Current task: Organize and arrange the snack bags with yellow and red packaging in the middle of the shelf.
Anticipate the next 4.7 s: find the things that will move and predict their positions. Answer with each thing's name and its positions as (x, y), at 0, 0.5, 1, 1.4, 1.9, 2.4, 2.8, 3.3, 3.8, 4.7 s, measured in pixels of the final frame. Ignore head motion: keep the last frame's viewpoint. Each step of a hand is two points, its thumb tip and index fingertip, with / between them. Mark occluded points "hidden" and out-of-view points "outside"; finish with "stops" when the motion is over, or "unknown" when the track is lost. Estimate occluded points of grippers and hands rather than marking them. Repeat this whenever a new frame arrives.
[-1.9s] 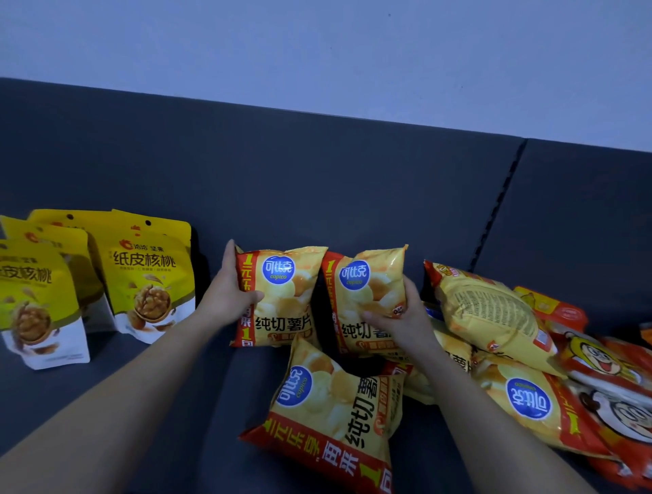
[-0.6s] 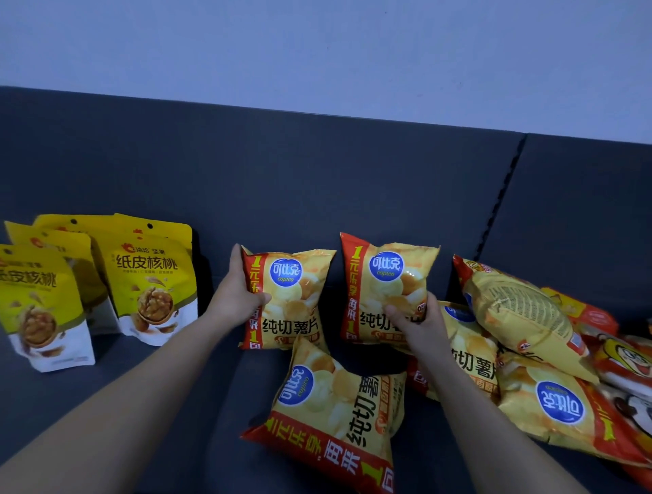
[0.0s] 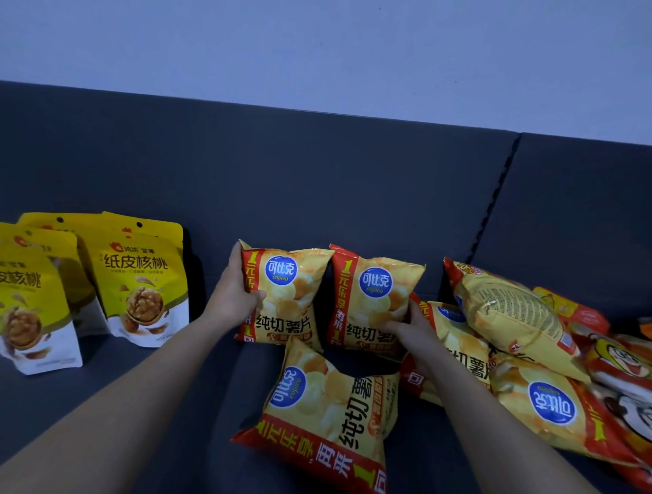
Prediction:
yellow and red chip bag: (283, 295) (292, 294) (289, 273) stops
yellow and red chip bag: (324, 413) (324, 413) (323, 415) (305, 406) (266, 331) (268, 336) (268, 335) (271, 338) (276, 361) (280, 332)
left hand: (267, 293)/(238, 241) (298, 295)/(285, 253) (317, 409)/(296, 329) (289, 396)/(281, 353) (260, 366)/(225, 304) (246, 358)/(234, 307) (241, 374)/(231, 314) (244, 381)/(232, 328) (295, 323)/(280, 265) (471, 325)/(487, 277)
right hand: (376, 324)/(395, 294) (384, 303)/(415, 270) (331, 418)/(344, 396) (315, 415)/(328, 369) (269, 363)/(301, 307) (275, 360)/(305, 316) (280, 377)/(301, 332) (290, 381)/(313, 331) (366, 339)/(377, 307) (494, 341)/(535, 287)

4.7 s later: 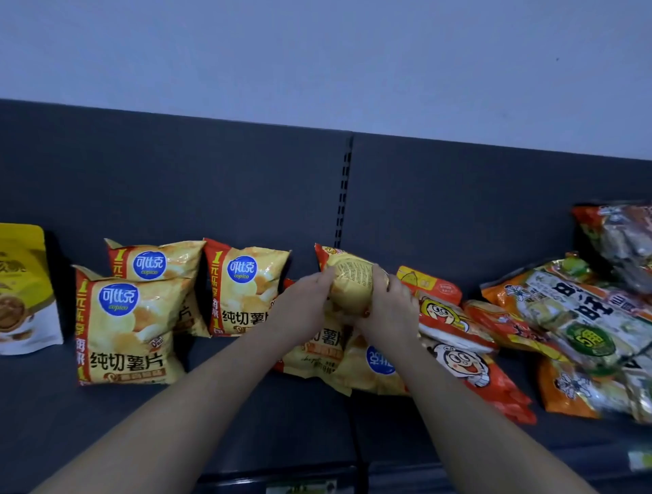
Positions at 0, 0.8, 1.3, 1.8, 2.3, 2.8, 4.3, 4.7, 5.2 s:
yellow and red chip bag: (349, 283) (285, 288) (146, 341) (93, 370) (90, 370) (90, 373) (84, 374) (76, 379) (76, 381)
yellow and red chip bag: (318, 348) (318, 348) (318, 348) (318, 348) (312, 329) (306, 339) (229, 326) (226, 334) (223, 340)
yellow and red chip bag: (375, 365) (375, 365) (375, 365) (375, 365) (375, 365) (375, 365) (375, 365) (375, 365) (363, 379)
left hand: (318, 299)/(331, 256) (269, 290)/(246, 248) (118, 360)/(94, 305) (71, 389)/(62, 343) (76, 379)/(36, 308) (103, 363)/(38, 305) (99, 363)/(45, 309) (96, 364)/(34, 311) (105, 364)/(43, 314)
right hand: (345, 311)/(377, 262) (310, 268)/(313, 259) (159, 360)/(179, 319) (89, 392)/(125, 345) (254, 313)/(290, 300) (290, 334)/(313, 336) (231, 342)/(260, 319) (241, 327)/(281, 308) (336, 346)/(350, 345)

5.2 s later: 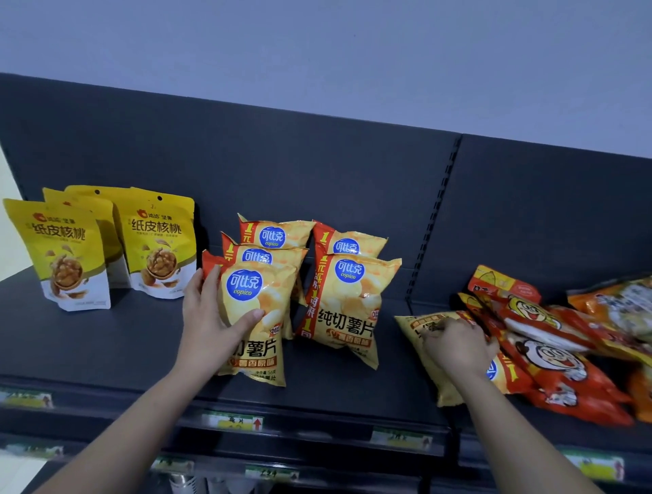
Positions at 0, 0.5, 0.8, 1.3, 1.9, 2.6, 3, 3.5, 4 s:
yellow and red chip bag: (461, 356) (447, 355) (463, 256) (355, 294) (367, 285) (340, 333) (338, 331) (338, 328) (328, 329)
left hand: (264, 308)/(217, 264) (268, 302)/(221, 261) (284, 292)/(245, 249) (341, 292)/(302, 234) (326, 311)/(287, 274) (279, 333)/(226, 270) (266, 333)/(201, 278) (257, 357)/(213, 291) (247, 355)/(211, 289)
right hand: (429, 327)/(440, 328) (421, 329)/(463, 327) (445, 267)/(504, 242) (356, 326)/(343, 263) (393, 295)/(438, 265) (348, 324)/(381, 283) (331, 358)/(362, 309) (332, 358)/(364, 310) (324, 358)/(355, 313)

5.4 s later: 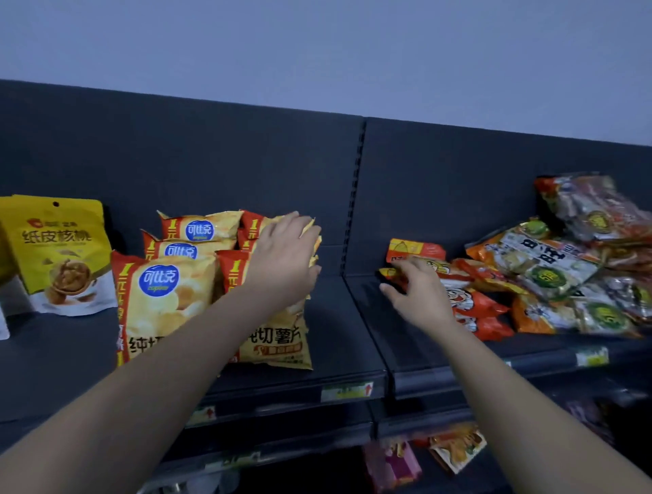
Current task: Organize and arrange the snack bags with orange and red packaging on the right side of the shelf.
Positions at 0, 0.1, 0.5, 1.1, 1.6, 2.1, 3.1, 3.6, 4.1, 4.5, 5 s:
orange-red snack pouch with bee cartoon: (426, 263) (426, 263) (435, 264) (409, 272) (398, 276) (357, 259) (358, 243) (346, 243) (338, 243) (334, 227) (325, 212)
orange-red snack pouch with cow cartoon: (464, 300) (464, 300) (464, 300) (464, 300) (446, 299) (419, 306) (435, 239) (421, 234) (397, 236) (377, 249) (364, 242)
left hand: (321, 259)/(318, 219) (350, 264)/(348, 226) (411, 279)/(405, 251) (411, 266)/(397, 280) (389, 294)/(389, 288) (345, 291)/(346, 279) (347, 254)/(346, 250) (346, 255)/(338, 253) (336, 249)/(336, 261) (351, 244)/(349, 253) (363, 276)/(339, 253)
right hand: (383, 285)/(394, 263) (404, 283)/(414, 264) (454, 276)/(465, 268) (439, 276)/(437, 265) (431, 284)/(430, 290) (421, 299)/(434, 293) (436, 245)/(448, 252) (433, 242)/(448, 246) (410, 243)/(416, 246) (387, 251)/(389, 256) (371, 257)/(375, 258)

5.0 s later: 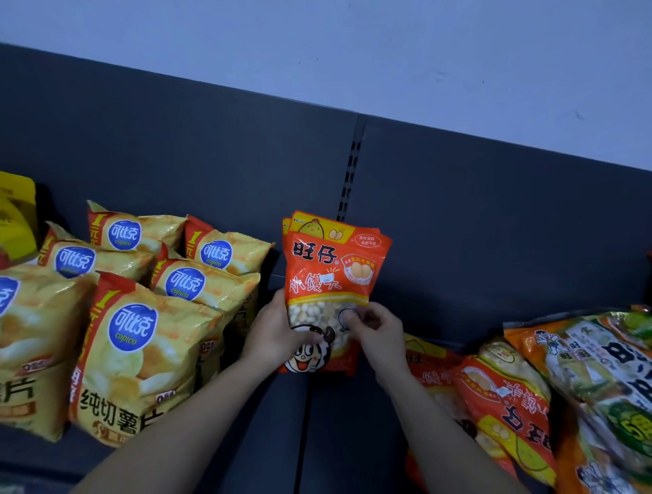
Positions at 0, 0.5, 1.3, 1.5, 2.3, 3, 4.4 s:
orange-red snack pouch with bee cartoon: (288, 239) (369, 233) stops
orange-red snack pouch with cow cartoon: (328, 293) (321, 291) (327, 292) (331, 235) stops
orange-red snack pouch with bee cartoon: (507, 404) (507, 404) (507, 404) (507, 404) (498, 373) (478, 326) (338, 332)
orange-red snack pouch with cow cartoon: (438, 392) (438, 392) (438, 392) (438, 392) (438, 392) (438, 392) (506, 322)
left hand: (322, 338)/(300, 297) (299, 350)/(286, 275) (304, 336)/(290, 269) (355, 351)/(362, 298) (498, 454)/(479, 341) (508, 382)/(475, 334) (320, 328)/(320, 305)
right hand: (342, 314)/(347, 315) (317, 357)/(336, 311) (344, 348)/(371, 304) (387, 344)/(409, 306) (500, 316)/(517, 349) (499, 279)/(505, 296) (515, 314)/(527, 322)

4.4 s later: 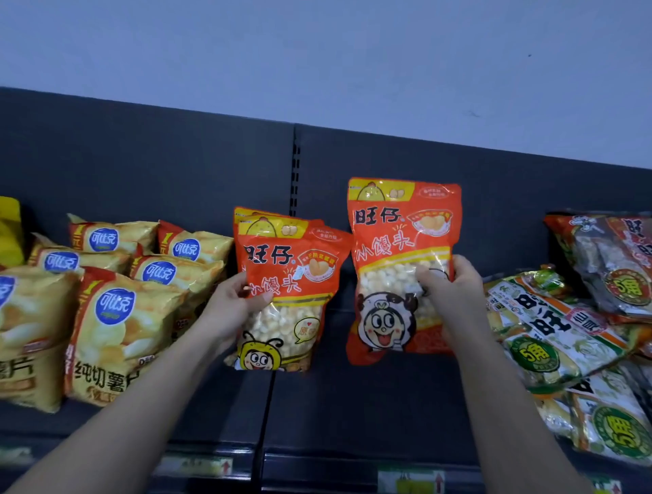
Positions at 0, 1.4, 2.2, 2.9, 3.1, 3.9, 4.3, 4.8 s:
orange-red snack pouch with bee cartoon: (285, 297) (218, 288) (247, 230) (257, 229) stops
orange-red snack pouch with cow cartoon: (402, 270) (266, 313) (255, 315) (262, 313) (261, 313) (261, 309) (260, 310) (260, 320)
left hand: (273, 297)/(272, 280) (220, 277)/(246, 291) (241, 374)/(227, 324) (234, 379)/(215, 304) (233, 388)/(213, 317) (223, 384)/(207, 332) (221, 378)/(202, 317) (221, 385)/(208, 315)
right hand: (418, 267)/(428, 273) (287, 322)/(294, 310) (272, 370)/(281, 331) (269, 385)/(284, 329) (269, 396)/(285, 334) (278, 386)/(285, 355) (277, 387)/(286, 351) (278, 392)/(297, 330)

